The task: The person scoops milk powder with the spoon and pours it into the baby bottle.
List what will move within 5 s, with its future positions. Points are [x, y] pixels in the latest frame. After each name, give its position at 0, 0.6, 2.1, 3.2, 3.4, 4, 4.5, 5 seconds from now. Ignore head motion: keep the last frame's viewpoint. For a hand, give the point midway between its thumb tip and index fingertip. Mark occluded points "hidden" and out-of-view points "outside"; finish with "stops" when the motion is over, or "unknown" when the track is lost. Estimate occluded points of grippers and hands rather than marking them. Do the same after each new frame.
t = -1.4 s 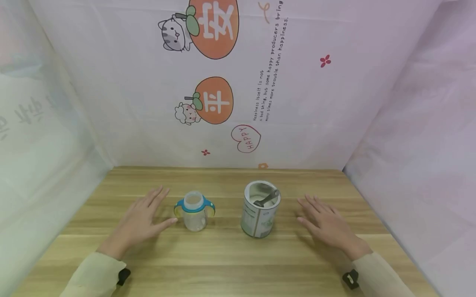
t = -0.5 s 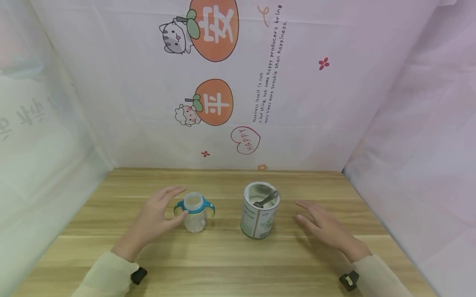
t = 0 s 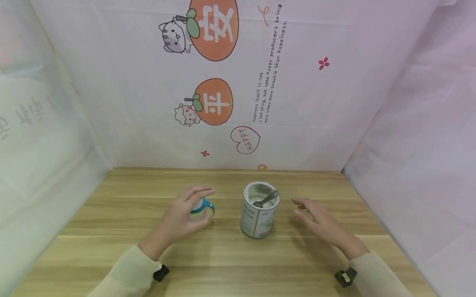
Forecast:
left hand: [218, 204] [247, 213] [261, 201] stops
right hand: [299, 205] [297, 201] [282, 197] [277, 193] [275, 193] [271, 197] [272, 203] [281, 192]

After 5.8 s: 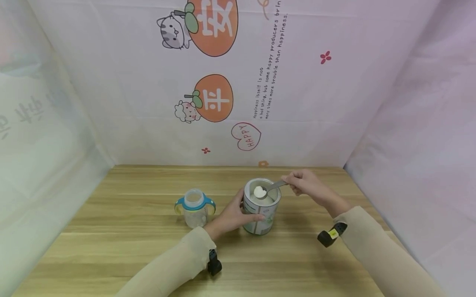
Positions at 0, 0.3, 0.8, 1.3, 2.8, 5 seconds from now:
metal spoon: [271, 187] [270, 183] [261, 173] [239, 169] [203, 182] [195, 194]
left hand: [262, 198] [262, 198] [263, 198] [261, 197] [258, 197] [267, 210]
right hand: [291, 183] [292, 180] [283, 170] [262, 164] [220, 173] [204, 192]

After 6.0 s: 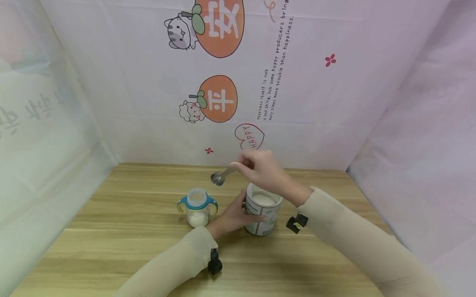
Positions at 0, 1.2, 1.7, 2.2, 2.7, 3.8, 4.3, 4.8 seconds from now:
metal spoon: [225, 172] [272, 186] [264, 195] [260, 201] [264, 193] [275, 189] stops
right hand: [241, 170] [281, 184] [272, 191] [265, 198] [272, 191] [292, 183] stops

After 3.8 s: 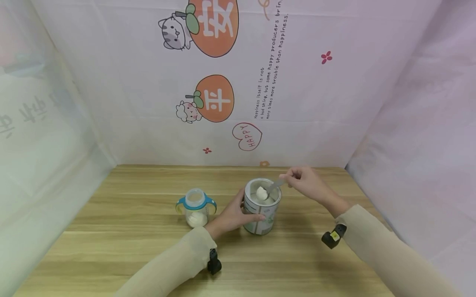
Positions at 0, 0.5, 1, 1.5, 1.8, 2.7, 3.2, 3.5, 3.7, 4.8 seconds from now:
metal spoon: [272, 188] [271, 188] [271, 189] [272, 186] [273, 180] [238, 167] [217, 169] [208, 175] [204, 180] [200, 193]
left hand: [263, 198] [264, 198] [263, 199] [263, 198] [263, 198] [262, 198] [262, 198] [261, 199] [260, 199] [264, 211]
right hand: [289, 181] [290, 182] [290, 182] [292, 179] [294, 174] [258, 160] [238, 163] [226, 168] [222, 172] [206, 190]

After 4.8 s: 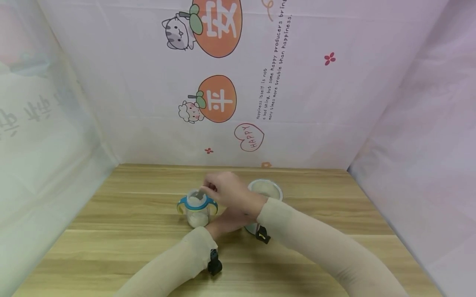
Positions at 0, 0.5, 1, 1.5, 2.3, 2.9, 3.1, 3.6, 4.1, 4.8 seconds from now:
metal spoon: [202, 193] [197, 196] [199, 193] [206, 185] [240, 169] [273, 187] [271, 190] [265, 195] [267, 202] [269, 193]
right hand: [208, 191] [205, 199] [209, 196] [219, 181] [258, 165] [284, 184] [279, 189] [273, 195] [274, 202] [280, 187]

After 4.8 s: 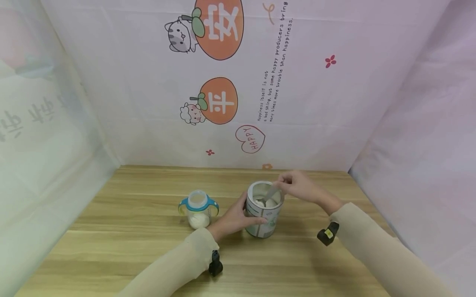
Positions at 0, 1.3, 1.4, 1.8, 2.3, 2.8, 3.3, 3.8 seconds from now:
metal spoon: [270, 195] [272, 189] [272, 189] [273, 188] [270, 182] [251, 172] [228, 173] [214, 176]
right hand: [281, 189] [292, 183] [292, 183] [293, 181] [292, 176] [273, 167] [251, 167] [234, 167]

